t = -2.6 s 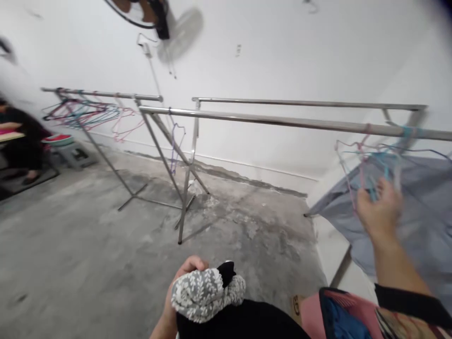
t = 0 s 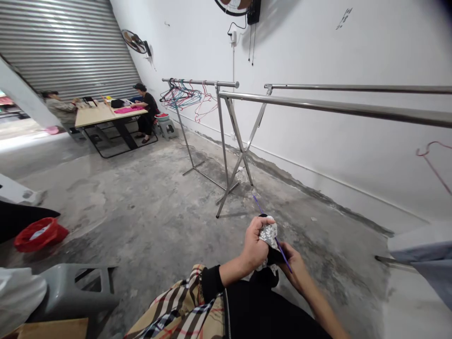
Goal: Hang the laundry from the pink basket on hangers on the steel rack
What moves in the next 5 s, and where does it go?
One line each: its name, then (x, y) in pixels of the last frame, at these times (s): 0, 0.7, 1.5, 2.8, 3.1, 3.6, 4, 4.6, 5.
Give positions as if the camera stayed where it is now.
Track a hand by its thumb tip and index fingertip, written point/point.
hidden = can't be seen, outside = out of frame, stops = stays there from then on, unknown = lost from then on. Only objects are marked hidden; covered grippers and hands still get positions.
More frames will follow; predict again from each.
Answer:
black top with white lace collar: (267, 247) (280, 250) (260, 233) (266, 238) (260, 247) (275, 249) (276, 244) (272, 246) (265, 246)
purple hanger: (277, 243) (314, 227) hidden (316, 231) (328, 240) (294, 232) (295, 228) (296, 225) (292, 225)
left hand: (271, 233)/(274, 224) (268, 227)/(270, 224) (266, 214)/(261, 215) (268, 223)/(277, 219) (265, 226)/(274, 221) (247, 225)/(251, 218) (242, 219)/(245, 213) (239, 217)/(241, 209) (244, 220)/(243, 211)
right hand: (271, 257)/(275, 251) (306, 233)/(307, 230) unknown

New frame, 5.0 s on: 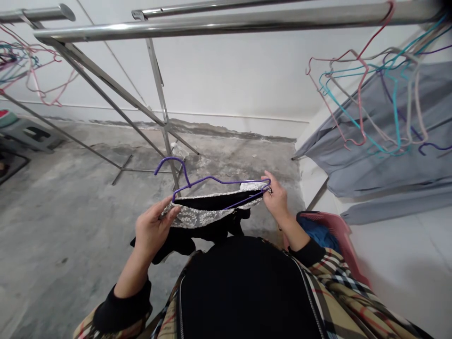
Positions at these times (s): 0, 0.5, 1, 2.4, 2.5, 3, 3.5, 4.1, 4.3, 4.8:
black top with white lace collar: (210, 215) (220, 216) (222, 213) (209, 212) (209, 212) (209, 212) (224, 210) (232, 209) (229, 207) (213, 199)
purple hanger: (213, 189) (215, 203) (211, 215) (204, 202) (204, 202) (204, 201) (219, 215) (225, 213) (214, 201) (210, 190)
left hand: (177, 207)/(174, 198) (183, 222)/(187, 216) (176, 228)/(181, 222) (170, 211)/(171, 211) (169, 211)/(171, 210) (168, 211)/(172, 206) (189, 227)/(197, 220) (202, 227)/(209, 222) (197, 213)/(200, 211) (188, 196)/(191, 195)
right hand: (268, 190)/(264, 172) (273, 190)/(262, 179) (268, 188)/(262, 181) (257, 197)/(255, 195) (258, 196)/(256, 194) unknown

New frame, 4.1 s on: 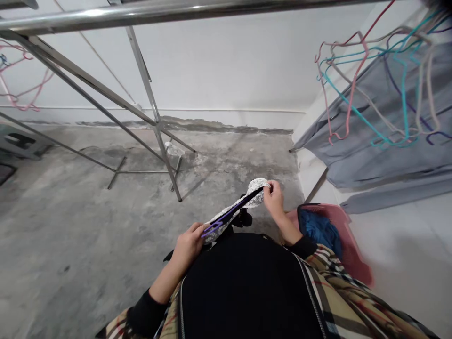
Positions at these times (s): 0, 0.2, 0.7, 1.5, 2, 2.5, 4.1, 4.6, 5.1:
black top with white lace collar: (233, 211) (230, 209) (213, 203) (228, 205) (237, 203) (203, 196) hidden (134, 128) (134, 128)
purple hanger: (226, 216) (214, 203) (209, 194) (232, 179) (244, 174) (202, 166) hidden hidden hidden
left hand: (203, 232)/(210, 226) (197, 218)/(200, 214) (186, 202)/(189, 200) (178, 195)/(176, 180) (182, 185)/(184, 178) (225, 194)/(225, 182) unknown
right hand: (266, 186)/(266, 184) (264, 196)/(262, 194) (253, 188)/(250, 176) (269, 184)/(265, 180) (281, 183)/(278, 180) (228, 185)/(226, 177) unknown

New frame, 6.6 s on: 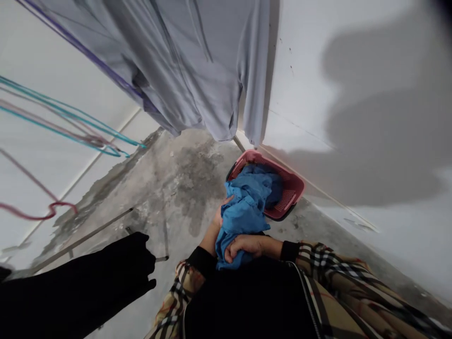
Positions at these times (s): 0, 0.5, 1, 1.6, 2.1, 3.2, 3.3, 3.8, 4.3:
pink hanger: (32, 193) (32, 193) (32, 193) (32, 193) (32, 193) outside outside outside hidden
blue garment: (246, 209) (209, 230) (163, 256) (175, 248) (174, 230) (143, 299) (141, 301) (129, 294) (121, 278)
right hand: (231, 256)/(228, 261) (215, 241)/(216, 238) (125, 282)/(132, 276) outside outside outside outside (70, 333)/(84, 298) unknown

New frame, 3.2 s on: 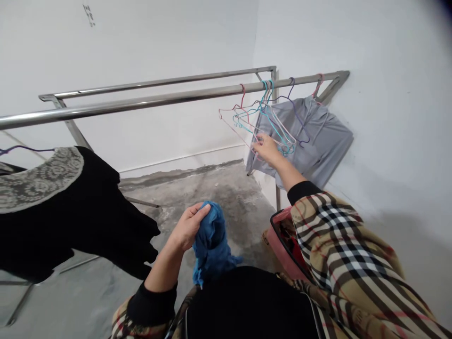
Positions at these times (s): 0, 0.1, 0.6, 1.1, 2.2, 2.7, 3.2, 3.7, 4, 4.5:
pink hanger: (242, 122) (243, 126) (251, 153) hidden hidden (289, 218) (269, 207) (262, 213) (253, 215) (271, 225)
blue garment: (212, 243) (211, 243) (202, 231) (209, 215) (247, 219) (260, 219) (244, 217) (235, 228) (229, 230) (229, 234)
left hand: (212, 205)/(214, 210) (209, 204)/(211, 208) (192, 200)/(192, 197) (193, 193)/(196, 190) (269, 257)/(276, 240) (249, 208)/(250, 201) (229, 203)/(228, 205) (216, 210)/(217, 212) (210, 215)/(211, 217) (219, 221)/(218, 225)
right hand: (252, 140)/(253, 135) (250, 136)/(250, 134) (263, 190)/(261, 187) unknown

